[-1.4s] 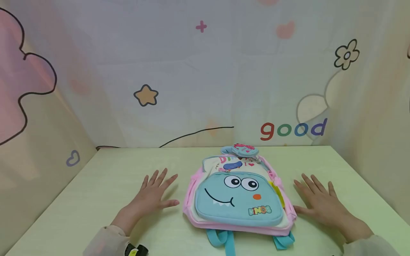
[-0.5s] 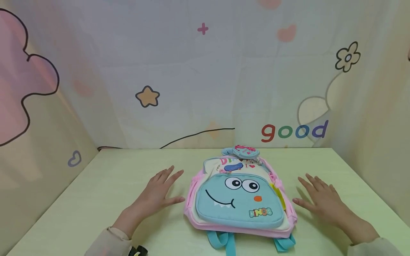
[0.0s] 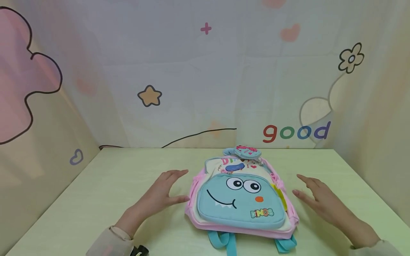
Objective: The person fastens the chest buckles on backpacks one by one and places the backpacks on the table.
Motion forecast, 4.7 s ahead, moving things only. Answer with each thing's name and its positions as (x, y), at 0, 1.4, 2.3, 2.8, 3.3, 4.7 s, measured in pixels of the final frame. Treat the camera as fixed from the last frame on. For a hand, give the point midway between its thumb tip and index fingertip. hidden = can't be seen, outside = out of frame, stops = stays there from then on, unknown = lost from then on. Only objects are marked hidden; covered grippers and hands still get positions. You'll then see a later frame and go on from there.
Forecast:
pink and blue cartoon backpack: (241, 196) (241, 196) (239, 194) (233, 190) (228, 188) (209, 181)
left hand: (192, 180) (199, 199) (199, 190) (198, 178) (197, 169) (206, 142)
right hand: (291, 180) (270, 192) (269, 192) (266, 192) (261, 192) (236, 192)

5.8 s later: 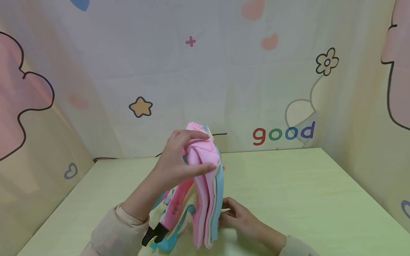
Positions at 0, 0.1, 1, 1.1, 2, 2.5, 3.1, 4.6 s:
pink and blue cartoon backpack: (201, 185) (203, 186) (209, 188) (208, 189) (212, 187) (214, 186) (215, 185) (219, 186)
left hand: (213, 151) (214, 151) (221, 149) (221, 150) (214, 154) (207, 166) (195, 181) (208, 201)
right hand: (219, 203) (221, 203) (225, 144) (220, 145) (222, 148) (222, 149) (225, 148) (230, 148)

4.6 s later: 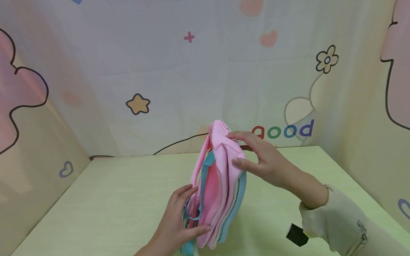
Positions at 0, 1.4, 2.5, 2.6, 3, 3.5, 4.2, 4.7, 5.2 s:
pink and blue cartoon backpack: (218, 185) (234, 187) (236, 194) (237, 195) (233, 202) (229, 204) stops
left hand: (207, 201) (220, 212) (220, 222) (220, 222) (219, 226) (221, 227) (221, 224) (218, 215) (208, 201)
right hand: (230, 147) (259, 160) (281, 184) (281, 186) (280, 198) (276, 205) (274, 202) (269, 189) (254, 182)

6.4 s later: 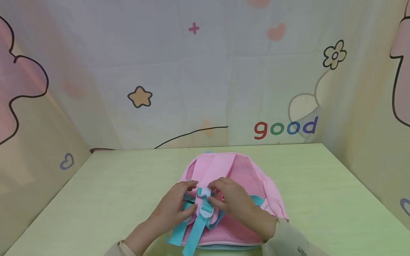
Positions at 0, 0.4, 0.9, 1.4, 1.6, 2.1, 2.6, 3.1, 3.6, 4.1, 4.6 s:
left hand: (199, 190) (199, 189) (201, 191) (208, 198) (207, 199) (206, 197) (208, 196) (211, 198) (213, 200) stops
right hand: (210, 190) (210, 187) (221, 184) (227, 182) (226, 186) (224, 197) (223, 200) (222, 201) stops

